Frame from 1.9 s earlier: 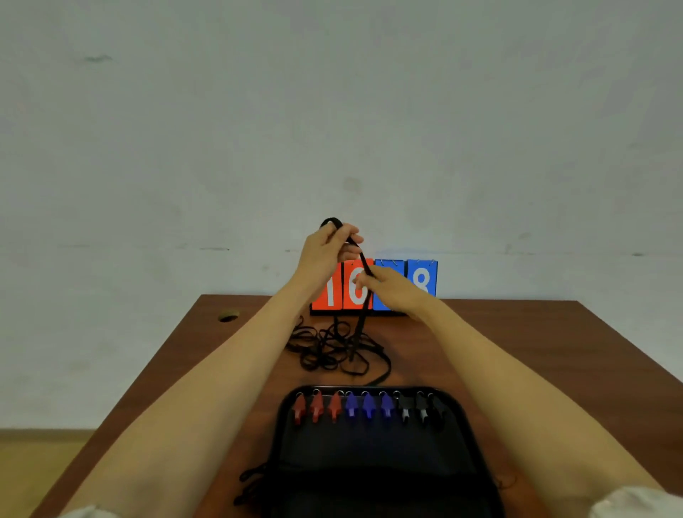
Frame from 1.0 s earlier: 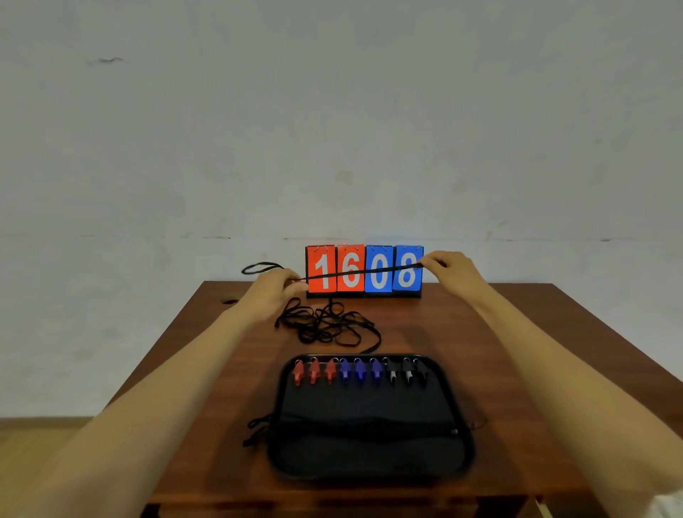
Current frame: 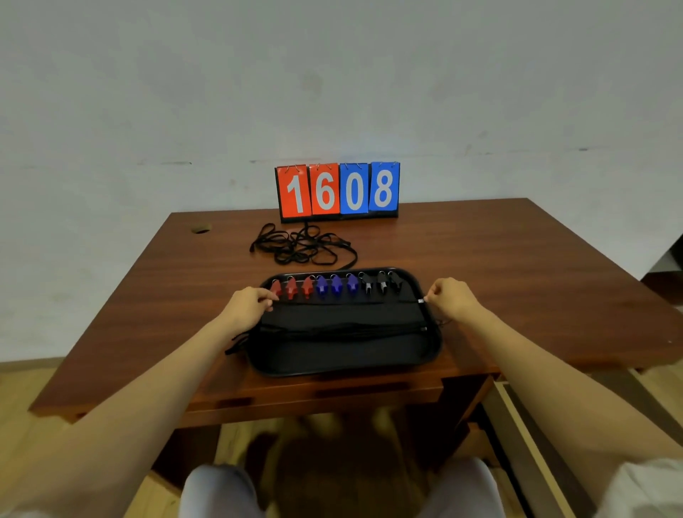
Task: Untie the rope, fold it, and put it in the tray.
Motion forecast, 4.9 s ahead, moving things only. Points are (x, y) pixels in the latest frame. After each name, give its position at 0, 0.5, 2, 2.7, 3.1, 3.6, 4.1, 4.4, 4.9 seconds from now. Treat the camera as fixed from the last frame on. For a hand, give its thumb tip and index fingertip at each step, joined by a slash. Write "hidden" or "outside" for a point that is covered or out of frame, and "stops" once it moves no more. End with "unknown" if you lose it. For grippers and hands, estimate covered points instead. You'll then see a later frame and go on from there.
black lanyard rope: (333, 304) (339, 322) hidden hidden hidden hidden hidden hidden hidden
black lanyard rope: hidden hidden hidden (304, 237) (303, 241) (317, 202) (325, 140) (335, 138) (305, 117)
left hand: (267, 299)/(275, 300) (276, 319)/(276, 322) (311, 258)/(308, 251) (292, 254)/(292, 247) (290, 254)/(288, 252) (310, 240)/(296, 220) (310, 179)/(310, 189) (309, 158)/(301, 170) (285, 107)/(299, 96)
right hand: (431, 294)/(432, 303) (432, 307)/(432, 313) (357, 253)/(352, 239) (312, 226)/(309, 224) (310, 234)/(314, 231) (327, 168)/(320, 176) (367, 88)/(359, 77) (379, 132)/(374, 125) (348, 112)/(348, 101)

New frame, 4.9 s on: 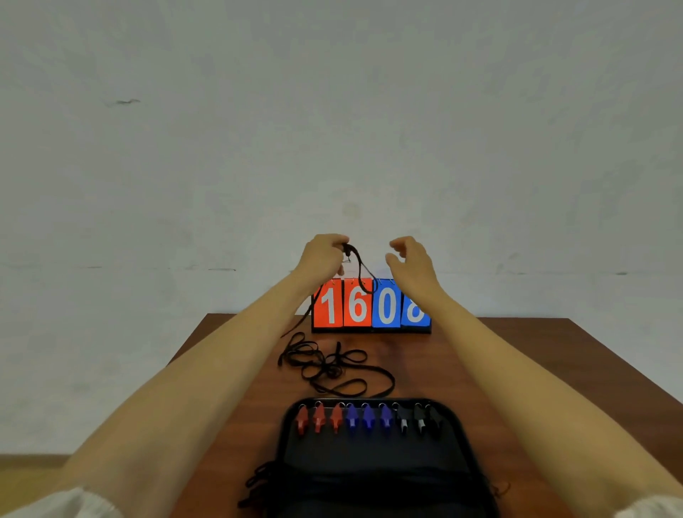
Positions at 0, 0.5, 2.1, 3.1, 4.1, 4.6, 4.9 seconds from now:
black lanyard rope: (351, 256) (354, 281) (375, 403) (372, 476) hidden hidden hidden
left hand: (334, 249)/(347, 238) (355, 267)/(348, 267) (298, 398)/(306, 402) (289, 460)/(295, 469) (345, 460)/(342, 440) (321, 374)/(320, 366) (323, 369)/(325, 361)
right hand: (391, 254)/(391, 242) (365, 266)/(367, 269) (485, 398)/(488, 408) (487, 468)/(492, 474) (423, 457)/(419, 435) (361, 364)/(358, 350) (344, 368)/(343, 361)

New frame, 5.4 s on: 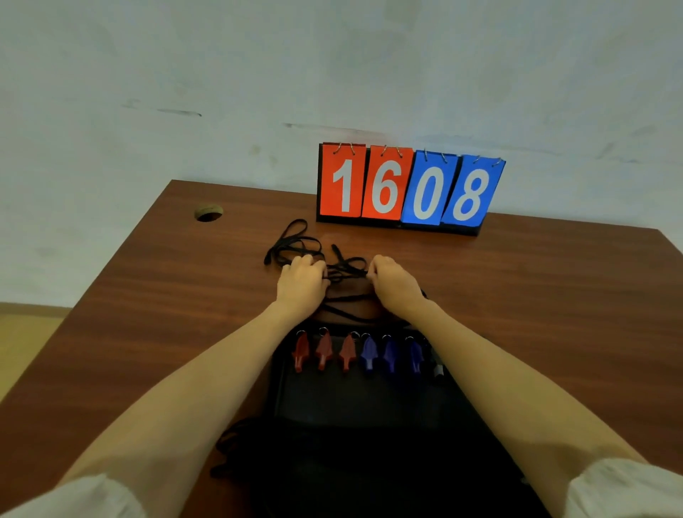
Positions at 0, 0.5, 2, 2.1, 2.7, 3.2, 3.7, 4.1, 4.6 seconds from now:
black lanyard rope: (349, 271) (384, 219) (412, 227) (408, 214) (390, 367) (397, 440) (395, 448) hidden hidden
left hand: (327, 276)/(320, 271) (397, 219)/(392, 234) (272, 194)/(280, 202) (255, 216)/(261, 223) (276, 358)/(275, 360) (280, 409)/(265, 414) (283, 431)/(265, 422) (309, 446)/(304, 412) (349, 469)/(353, 417)
right hand: (371, 270)/(372, 275) (420, 174)/(416, 180) (654, 175)/(641, 181) (643, 212)/(636, 216) (583, 381)/(569, 387) (564, 454)/(574, 471) (563, 478)/(569, 490) (541, 477)/(548, 450) (476, 477)/(470, 430)

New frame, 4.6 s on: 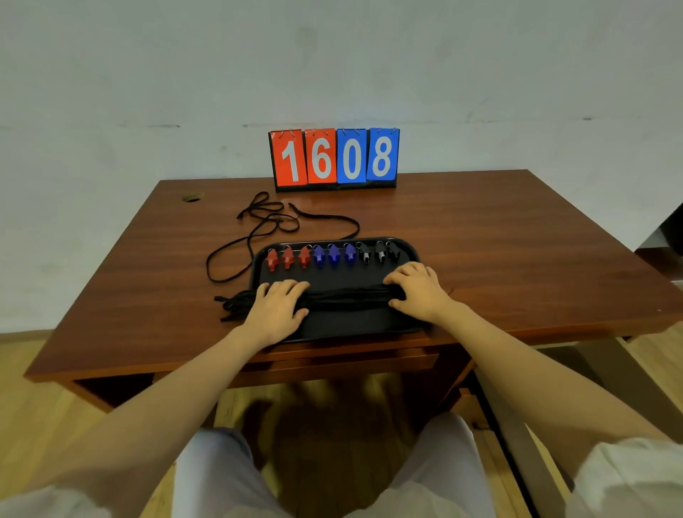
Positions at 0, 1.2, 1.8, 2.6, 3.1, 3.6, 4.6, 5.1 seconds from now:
black lanyard rope: (346, 219) (346, 219) (296, 205) (283, 134) (304, 188) (314, 254) (334, 294) hidden
left hand: (308, 305)/(308, 279) (280, 223)/(280, 215) (284, 204)/(271, 189) (223, 147)/(232, 147) (225, 194)/(224, 192) (224, 260)/(237, 263) (262, 292)/(249, 299) (278, 308)/(278, 286)
right hand: (388, 299)/(384, 278) (299, 210)/(304, 208) (303, 199)/(304, 201) (361, 115)/(361, 122) (397, 177)/(408, 185) (410, 246)/(417, 249) (428, 288)/(437, 294) (416, 286)/(417, 274)

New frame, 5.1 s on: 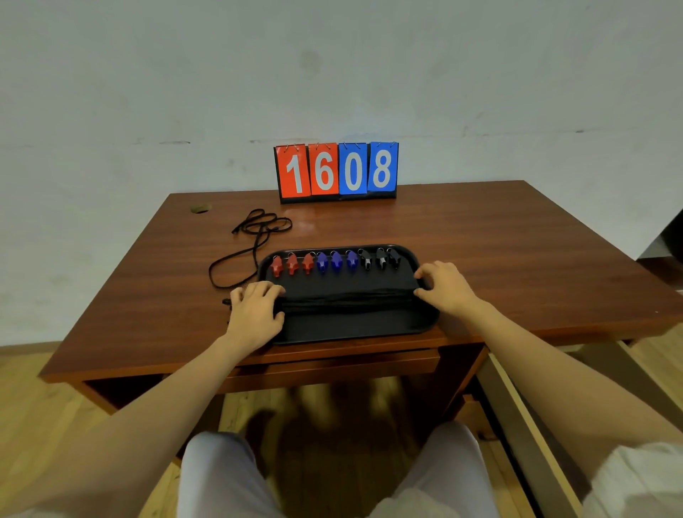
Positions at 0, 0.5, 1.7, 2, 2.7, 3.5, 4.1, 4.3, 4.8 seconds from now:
black lanyard rope: (251, 250) (251, 250) (256, 266) (256, 257) (279, 170) (317, 148) (328, 245) (332, 270) (333, 300)
left hand: (282, 310)/(283, 290) (301, 300)/(301, 275) (266, 231)/(257, 234) (255, 232)/(250, 235) (277, 179)/(283, 187) (254, 162)/(248, 170) (260, 249)/(256, 255) (258, 271)/(261, 277) (261, 306)/(263, 312)
right hand: (416, 289)/(417, 278) (386, 289)/(381, 267) (265, 227)/(273, 226) (280, 220)/(282, 220) (311, 131)/(310, 135) (415, 126)/(416, 136) (425, 231)/(426, 236) (428, 255)/(429, 260) (431, 294)/(436, 297)

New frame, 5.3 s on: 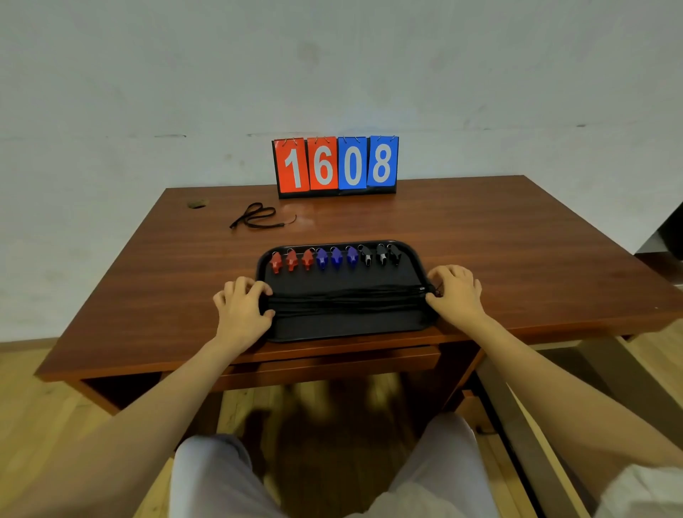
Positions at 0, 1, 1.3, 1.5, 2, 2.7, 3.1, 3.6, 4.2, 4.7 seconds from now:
black lanyard rope: (256, 215) (256, 215) (256, 215) (257, 215) (257, 217) (305, 155) (322, 213) (336, 284) (337, 295) hidden
left hand: (272, 309)/(268, 294) (273, 229)/(271, 221) (253, 220)/(258, 214) (259, 224)/(263, 217) (259, 228)/(262, 226) (241, 158)/(249, 162) (253, 213)/(254, 218) (262, 278)/(257, 288) (264, 294)/(264, 296) (348, 333)/(351, 327)
right hand: (429, 292)/(428, 279) (320, 226)/(313, 214) (289, 217)/(283, 212) (280, 225)/(277, 222) (286, 217)/(288, 219) (383, 132)/(381, 136) (416, 189)/(427, 202) (436, 269)/(442, 280) (445, 285)/(446, 291) (425, 278)/(416, 274)

